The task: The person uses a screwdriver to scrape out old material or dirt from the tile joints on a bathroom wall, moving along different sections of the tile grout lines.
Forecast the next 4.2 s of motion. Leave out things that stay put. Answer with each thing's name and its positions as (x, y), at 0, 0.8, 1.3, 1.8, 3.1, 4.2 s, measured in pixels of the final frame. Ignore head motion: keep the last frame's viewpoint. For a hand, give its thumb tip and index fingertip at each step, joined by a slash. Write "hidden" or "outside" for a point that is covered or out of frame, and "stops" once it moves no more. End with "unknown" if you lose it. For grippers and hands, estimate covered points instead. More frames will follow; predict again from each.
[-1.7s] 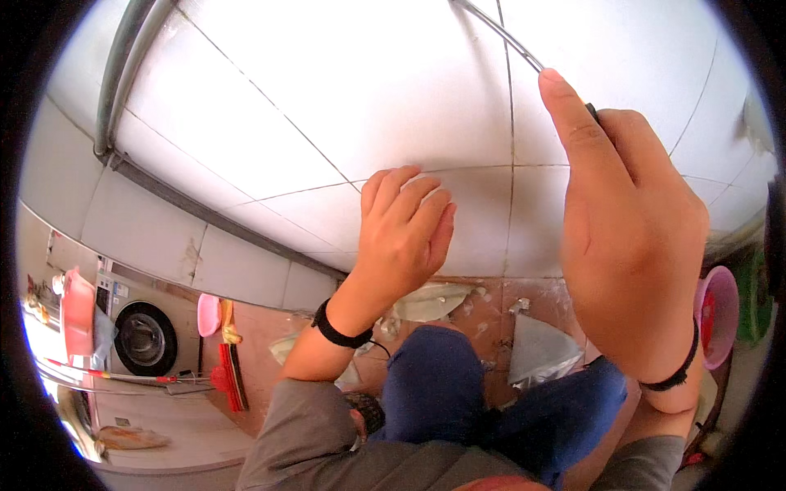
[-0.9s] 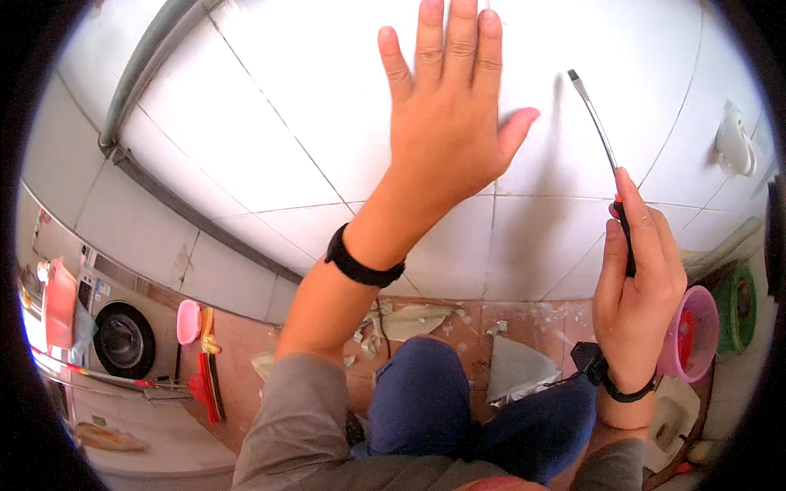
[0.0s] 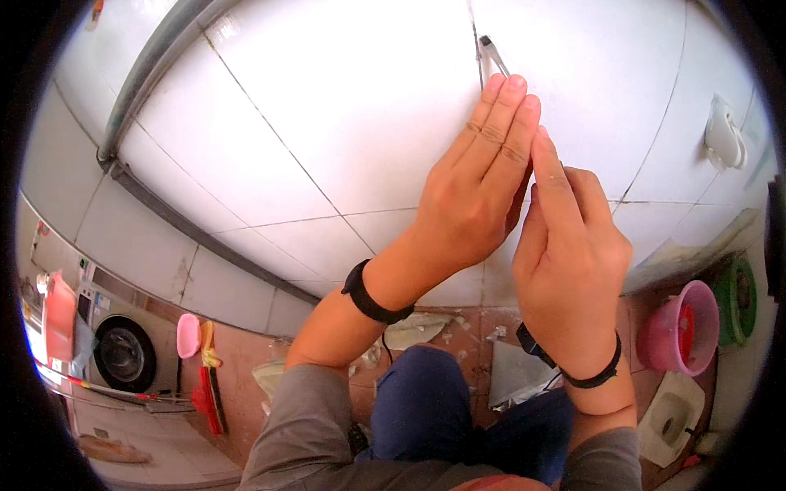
flathead screwdriver with black and orange handle: (528, 113) (555, 120) (499, 84) (514, 102) (520, 142) (502, 132)
left hand: (530, 149)/(530, 98) (543, 171)/(549, 111) (524, 165)/(508, 92) (521, 185)/(515, 110) (527, 204)/(511, 135) (514, 213)/(497, 127)
right hand: (551, 197)/(540, 137) (594, 200)/(570, 141) (550, 196)/(523, 130) (539, 217)/(536, 149) (559, 236)/(531, 160) (541, 236)/(518, 149)

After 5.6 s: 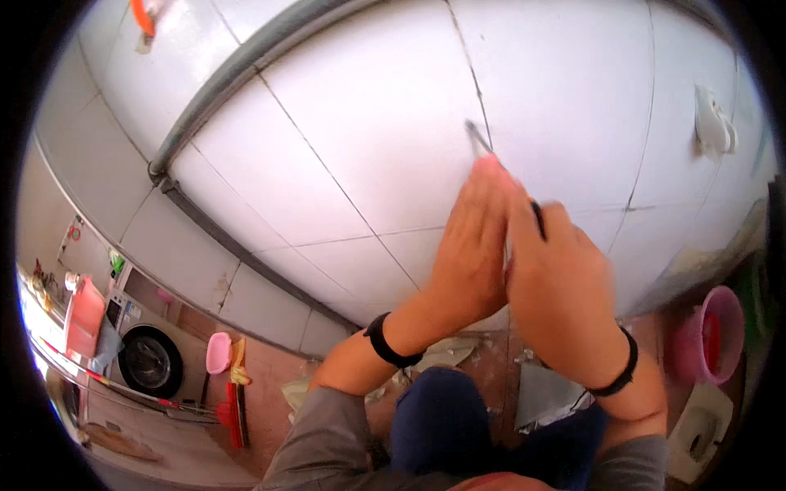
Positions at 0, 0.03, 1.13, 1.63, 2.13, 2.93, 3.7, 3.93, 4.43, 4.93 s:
flathead screwdriver with black and orange handle: (507, 172) (516, 179) (598, 265) (607, 275) (542, 299) (531, 298) (509, 304) (508, 304) (520, 299) (530, 301)
left hand: (516, 239)/(517, 186) (514, 235)/(515, 178) (500, 265)/(523, 223) (481, 420)/(490, 399) (487, 418)/(489, 397) (311, 315)/(302, 305) (248, 320)/(240, 293) (244, 309)/(238, 279) (250, 300)/(238, 269) (277, 344)/(280, 327)
right hand: (543, 265)/(534, 209) (554, 270)/(548, 218) (620, 276)/(611, 264) (626, 277)/(620, 268) (558, 301)/(559, 299) (550, 298)/(547, 293) (526, 308)/(526, 302) (525, 308)/(524, 303) (536, 296)/(535, 293) (532, 303)/(530, 303)

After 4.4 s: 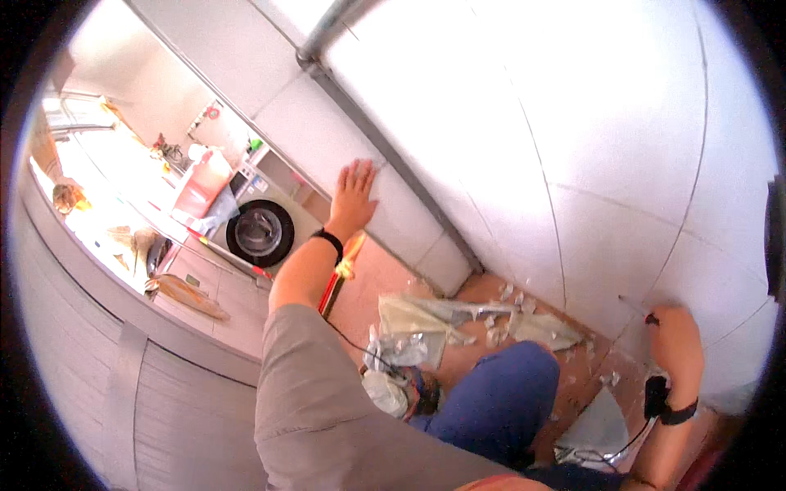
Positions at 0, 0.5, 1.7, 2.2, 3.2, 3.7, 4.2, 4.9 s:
flathead screwdriver with black and orange handle: (642, 312) (650, 321) hidden hidden hidden hidden hidden (643, 423)
left hand: (378, 203)/(373, 170) (389, 254)/(400, 238) (496, 384)/(523, 372) (505, 384)/(532, 374) (543, 387)/(562, 380) (552, 385)/(566, 379) (549, 375)/(563, 368) (581, 432)/(620, 411)

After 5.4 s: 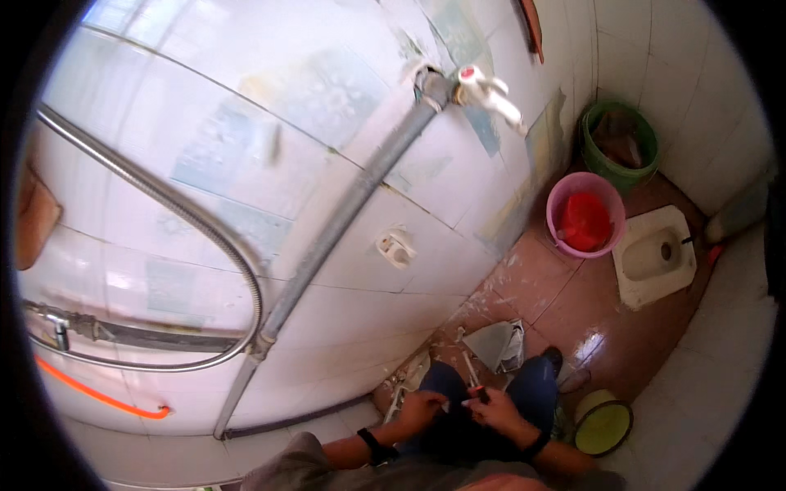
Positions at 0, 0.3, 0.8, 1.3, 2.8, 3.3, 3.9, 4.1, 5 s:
flathead screwdriver with black and orange handle: (473, 378) (566, 370) (567, 395) outside (667, 240) (646, 259) (610, 368) (592, 384) (474, 343)
left hand: (433, 401)/(436, 396) (385, 418)/(381, 414) (382, 468)/(373, 464) (377, 456)/(370, 451) outside outside (504, 471)/(506, 465) (519, 480)/(522, 472) outside
right hand: (475, 402)/(475, 396) (558, 396)/(562, 390) (560, 420)/(563, 416) outside (695, 258)/(680, 239) (674, 258)/(659, 240) (634, 390)/(626, 364) (613, 397)/(606, 372) (492, 342)/(474, 326)

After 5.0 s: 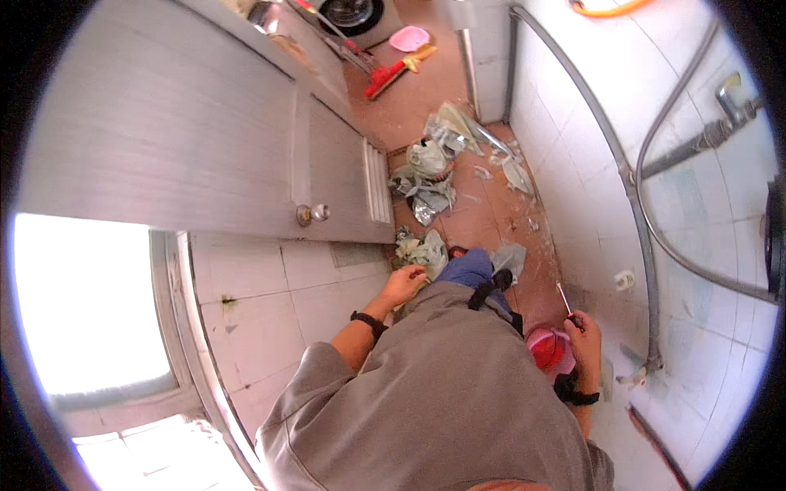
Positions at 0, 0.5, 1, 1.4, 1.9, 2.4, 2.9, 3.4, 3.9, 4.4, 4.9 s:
flathead screwdriver with black and orange handle: (569, 309) (534, 232) (466, 104) (434, 78) (378, 107) (378, 42) (356, 10) (415, 34) (436, 34) (456, 35) (461, 24)
left hand: (423, 279)/(420, 271) (429, 280)/(427, 269) (437, 235)/(439, 233) (439, 187)/(441, 188) (444, 160)/(447, 169) (461, 148)/(455, 152) (466, 138)/(467, 143) (408, 120)/(416, 129) (359, 65)/(360, 73) (368, 48)/(367, 52) (364, 43)/(364, 46)
right hand: (567, 322)/(574, 312) (541, 251)/(543, 232) (484, 116)/(476, 104) (451, 77)/(444, 77) (386, 99)/(380, 102) (379, 44)/(375, 44) (353, 20)/(351, 23) (420, 41)/(423, 39) (470, 60)/(474, 61) (450, 37)/(452, 41) (454, 26)/(454, 28)

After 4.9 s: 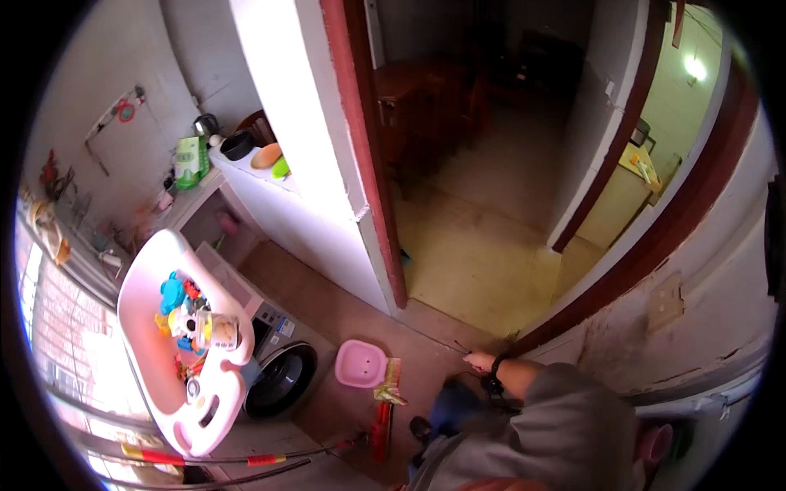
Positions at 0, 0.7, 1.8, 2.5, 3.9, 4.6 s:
flathead screwdriver with black and orange handle: (468, 351) (507, 276) (543, 192) (528, 132) (506, 130) (465, 178)
left hand: (408, 471)/(411, 473) (388, 362)/(390, 363) (431, 197)/(434, 201) (476, 161)/(475, 165) (562, 61)/(559, 65) (564, 73)/(558, 76)
right hand: (460, 358)/(466, 363) (504, 284)/(507, 288) (538, 193)/(541, 198) (529, 133)/(531, 139) (512, 130)/(509, 130) (472, 171)/(466, 172)

